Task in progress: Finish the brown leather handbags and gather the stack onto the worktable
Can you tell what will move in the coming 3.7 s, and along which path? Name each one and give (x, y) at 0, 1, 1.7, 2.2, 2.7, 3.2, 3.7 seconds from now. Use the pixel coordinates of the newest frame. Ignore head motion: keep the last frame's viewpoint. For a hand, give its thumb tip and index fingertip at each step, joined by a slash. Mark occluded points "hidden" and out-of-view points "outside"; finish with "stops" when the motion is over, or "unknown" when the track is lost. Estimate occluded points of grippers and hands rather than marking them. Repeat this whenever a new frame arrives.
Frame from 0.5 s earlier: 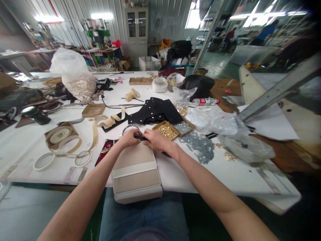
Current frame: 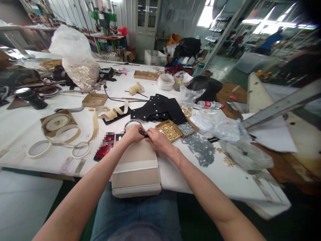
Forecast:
right hand: (146, 139)/(146, 136) (151, 133)/(147, 132) (147, 136)/(144, 134) (146, 137)/(144, 133) (147, 140)/(145, 139) stops

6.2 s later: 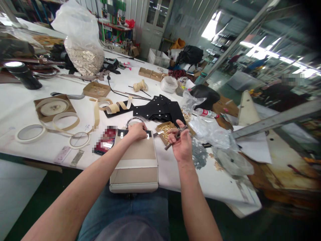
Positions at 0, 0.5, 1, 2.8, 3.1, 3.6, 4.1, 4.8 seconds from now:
flat black metal tool: (176, 137) (159, 128) (151, 128) hidden (156, 131) (154, 131) (157, 125) (151, 121)
right hand: (183, 130)/(176, 127) (155, 116)/(155, 124) (148, 116)/(149, 130) unknown

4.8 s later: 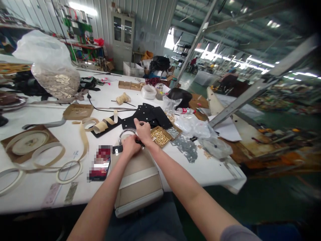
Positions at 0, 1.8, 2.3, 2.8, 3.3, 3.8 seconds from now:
flat black metal tool: (140, 131) hidden hidden (179, 165) stops

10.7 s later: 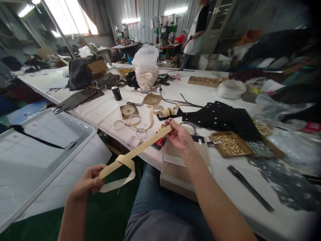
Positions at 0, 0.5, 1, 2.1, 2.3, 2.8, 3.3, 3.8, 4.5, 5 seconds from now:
long coiled beige strap: (131, 155) (145, 148) (130, 152) (99, 156) (99, 166) (116, 193) (134, 176) (136, 177) (148, 171) (83, 152)
right hand: (172, 120)/(171, 119) (198, 112)/(195, 112) (166, 126)/(166, 129) (107, 156)/(109, 157) (104, 180)/(117, 173) (129, 146)/(130, 144) (136, 156)/(126, 159) (135, 175)/(123, 163) (152, 148)/(141, 144) (122, 195)/(119, 188)

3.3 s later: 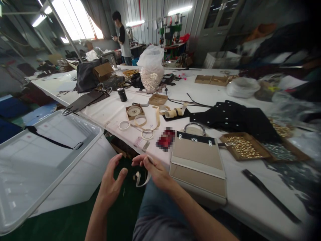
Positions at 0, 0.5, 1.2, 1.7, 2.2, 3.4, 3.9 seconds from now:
long coiled beige strap: (143, 178) (144, 180) (157, 174) (91, 153) (139, 137) (130, 156) (173, 179)
left hand: (127, 168)/(124, 157) (144, 183)/(146, 173) (165, 185)/(162, 174) unknown
right hand: (144, 158)/(134, 161) (144, 177)/(132, 165) (163, 150)/(149, 145) (129, 198)/(126, 190) (147, 147)/(146, 148) (186, 178)/(175, 177) (189, 186)/(180, 184)

